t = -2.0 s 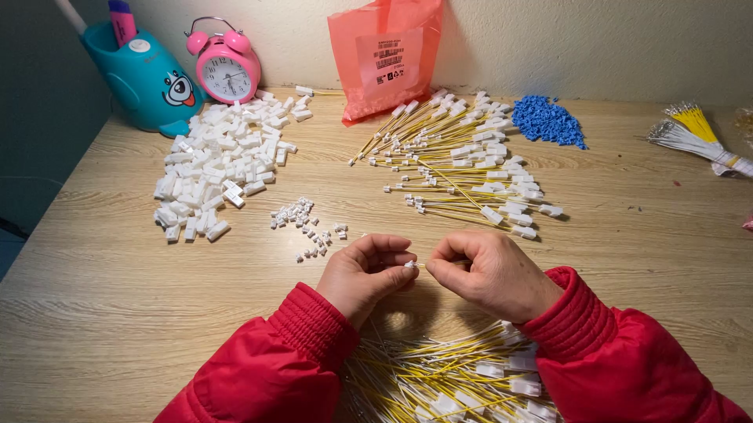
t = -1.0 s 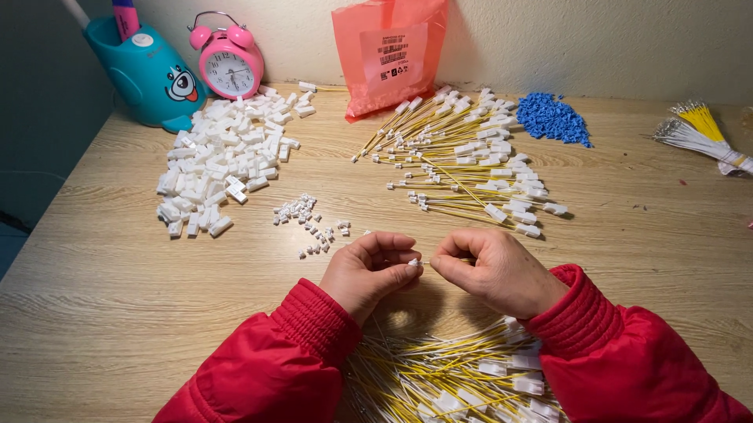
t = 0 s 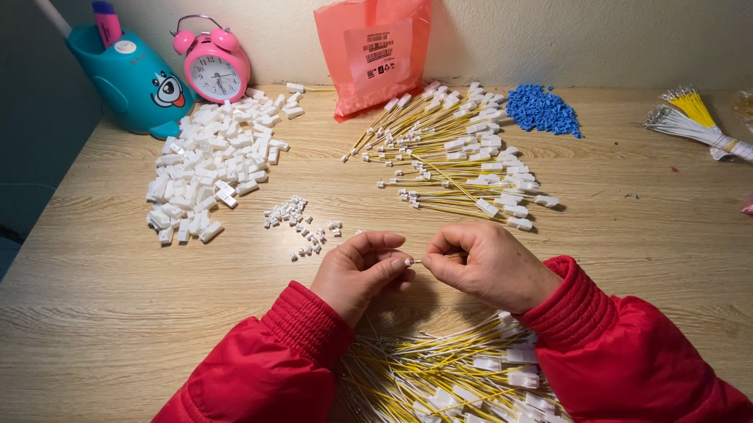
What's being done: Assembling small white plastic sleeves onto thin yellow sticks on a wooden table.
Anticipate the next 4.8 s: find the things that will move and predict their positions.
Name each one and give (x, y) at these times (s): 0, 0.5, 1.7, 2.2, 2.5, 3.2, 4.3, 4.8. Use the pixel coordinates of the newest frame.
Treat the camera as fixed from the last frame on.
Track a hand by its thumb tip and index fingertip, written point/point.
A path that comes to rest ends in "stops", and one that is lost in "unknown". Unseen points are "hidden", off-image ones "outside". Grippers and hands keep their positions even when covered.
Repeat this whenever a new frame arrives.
yellow wire lead with white plug: (451, 256) (451, 258) (436, 238) stops
yellow wire lead with white plug: hidden hidden hidden (462, 329) (464, 327) (461, 279) (438, 266) (443, 263)
small white plastic sleeve: (407, 262) (410, 266) hidden (386, 222) stops
left hand: (405, 261)/(400, 242) (408, 266)/(405, 243) (398, 249)/(389, 226) (416, 267)/(421, 245) (437, 307)/(446, 294) (442, 279)/(431, 248) (404, 266)/(406, 267) (406, 260)/(407, 251)
right hand: (429, 264)/(432, 267) (426, 263)/(435, 271) (440, 232)/(436, 231) (507, 322)/(499, 311) (508, 324)/(506, 319) (499, 281)/(493, 271) (408, 272)/(404, 272) (421, 265)/(420, 269)

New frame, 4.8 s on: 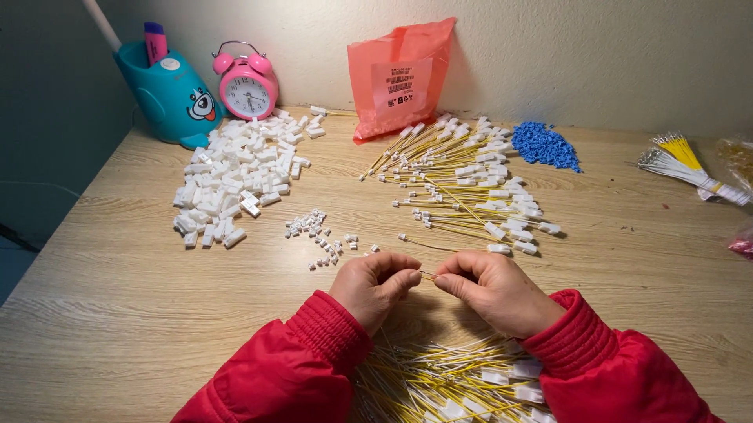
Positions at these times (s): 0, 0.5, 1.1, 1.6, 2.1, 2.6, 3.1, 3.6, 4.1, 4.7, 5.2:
left hand: (419, 274)/(420, 266) (419, 277)/(421, 274) (424, 274)/(423, 268) (423, 274)/(423, 273) (422, 278)/(419, 285) (417, 281)/(413, 288) (412, 289)/(408, 293) (312, 269)/(311, 254) (335, 265)/(338, 262) (420, 284)/(420, 280) (410, 278)/(416, 274)
right hand: (435, 278)/(433, 282) (436, 283)/(432, 286) (437, 281)/(434, 287) (440, 273)/(437, 281) (437, 283)/(430, 283) (430, 286)/(427, 288) (427, 294)/(428, 299) (434, 286)/(434, 296) (442, 284)/(437, 289) stops

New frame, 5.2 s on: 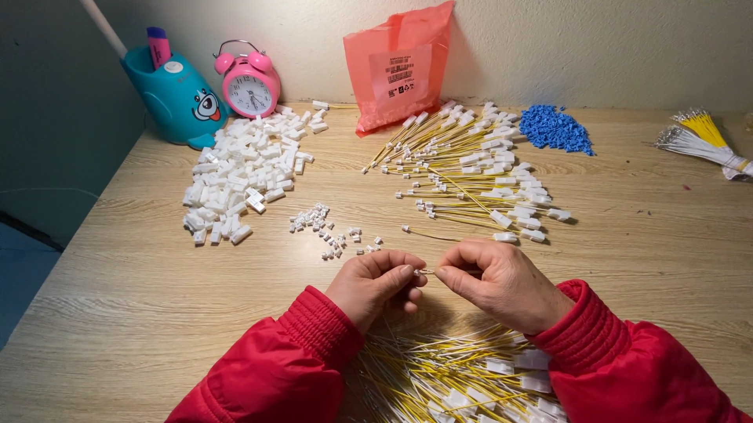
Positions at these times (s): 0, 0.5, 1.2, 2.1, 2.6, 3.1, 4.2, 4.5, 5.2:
yellow wire lead with white plug: (464, 273) (465, 274) (465, 277) (446, 247) stops
yellow wire lead with white plug: hidden hidden hidden hidden (469, 324) (508, 282) (457, 273) (448, 254) (445, 263)
small white plastic sleeve: (416, 273) (420, 275) (423, 278) hidden hidden (407, 242) stops
left hand: (413, 269)/(420, 265) (416, 271)/(423, 267) (419, 272)/(424, 267) (417, 265)/(419, 248) (427, 283)/(431, 267) (441, 286)/(439, 264) (406, 270)/(410, 267) (404, 259)/(409, 252) (415, 262)/(417, 256)
right hand: (441, 274)/(438, 280) (441, 276)/(442, 282) (441, 277)/(445, 286) (500, 265)/(491, 263) (514, 317)/(514, 309) (566, 281)/(552, 269) (502, 276)/(496, 266) (493, 255)/(490, 244) (423, 269)/(408, 261)

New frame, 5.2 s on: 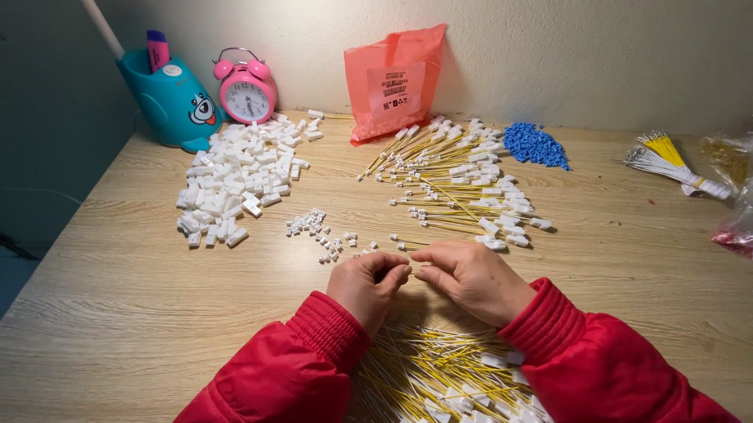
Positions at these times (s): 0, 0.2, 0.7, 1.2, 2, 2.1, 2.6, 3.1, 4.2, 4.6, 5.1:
yellow wire lead with white plug: (438, 266) (437, 271) (445, 268) (445, 271) (448, 273) (446, 273) (450, 273) (448, 274) (454, 276) stops
left hand: (408, 265)/(410, 259) (405, 265)/(410, 259) (408, 270)/(408, 261) (406, 269)/(407, 271) (412, 274)/(411, 268) (411, 274)/(411, 269) (372, 250)/(371, 234) (326, 258)/(321, 252) (409, 279)/(408, 269) stops
right hand: (418, 270)/(404, 263) (414, 273)/(407, 274) (426, 265)/(422, 271) (424, 274)/(419, 272) (426, 273)/(422, 277) (427, 276)/(424, 279) (431, 274)/(427, 276) (431, 278)/(427, 281) (434, 281)/(433, 286) stops

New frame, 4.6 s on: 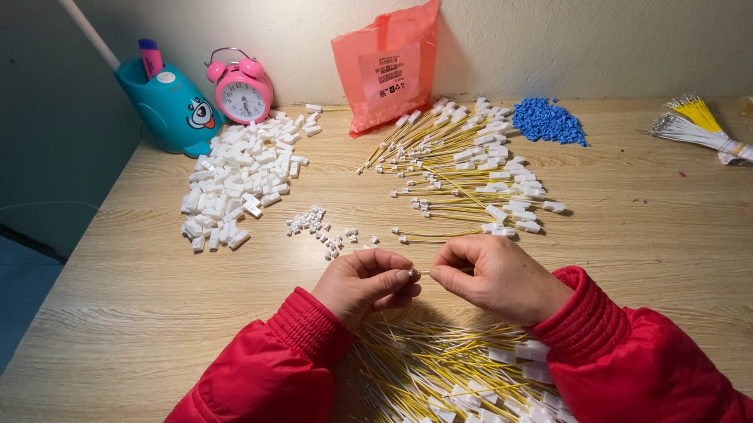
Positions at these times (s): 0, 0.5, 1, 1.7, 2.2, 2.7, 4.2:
yellow wire lead with white plug: (459, 270) (458, 274) (458, 275) (461, 254) (467, 257) (467, 257) hidden
yellow wire lead with white plug: hidden hidden hidden hidden (499, 324) (558, 267) (514, 187)
small white plastic sleeve: (411, 274) (413, 273) (416, 267) (420, 258) (419, 261) (419, 261) hidden
left hand: (410, 276)/(410, 266) (414, 277)/(412, 267) (419, 280)/(418, 268) (413, 270)/(411, 242) (445, 327)/(445, 322) (452, 346)/(451, 348) (447, 296)/(431, 265)
right hand: (436, 275)/(437, 282) (434, 278)/(439, 285) (433, 279)/(439, 285) (462, 240)/(453, 240) (547, 301)/(534, 296) (629, 265)/(622, 254) (479, 288)/(471, 278)

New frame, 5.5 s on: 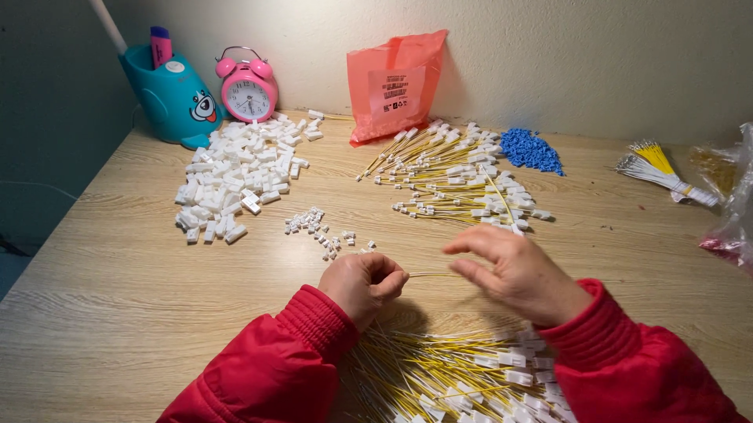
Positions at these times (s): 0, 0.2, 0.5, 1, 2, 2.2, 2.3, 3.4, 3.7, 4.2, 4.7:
left hand: (404, 277)/(403, 283) (403, 275)/(403, 280) (394, 260)/(401, 260) (403, 273)/(404, 273) (405, 269)/(408, 272) (403, 269)/(407, 273) (402, 268)/(406, 271) (399, 265)/(400, 270) (345, 242)/(346, 238) (354, 249)/(352, 255) (397, 263)/(402, 246)
right hand: (450, 260)/(438, 252) (417, 277)/(411, 277) (425, 270)/(419, 271) (423, 276)/(419, 280) (422, 270)/(420, 275) (424, 269)/(421, 274) (424, 270)/(421, 274) (424, 272)/(422, 278) (431, 269)/(427, 274) stops

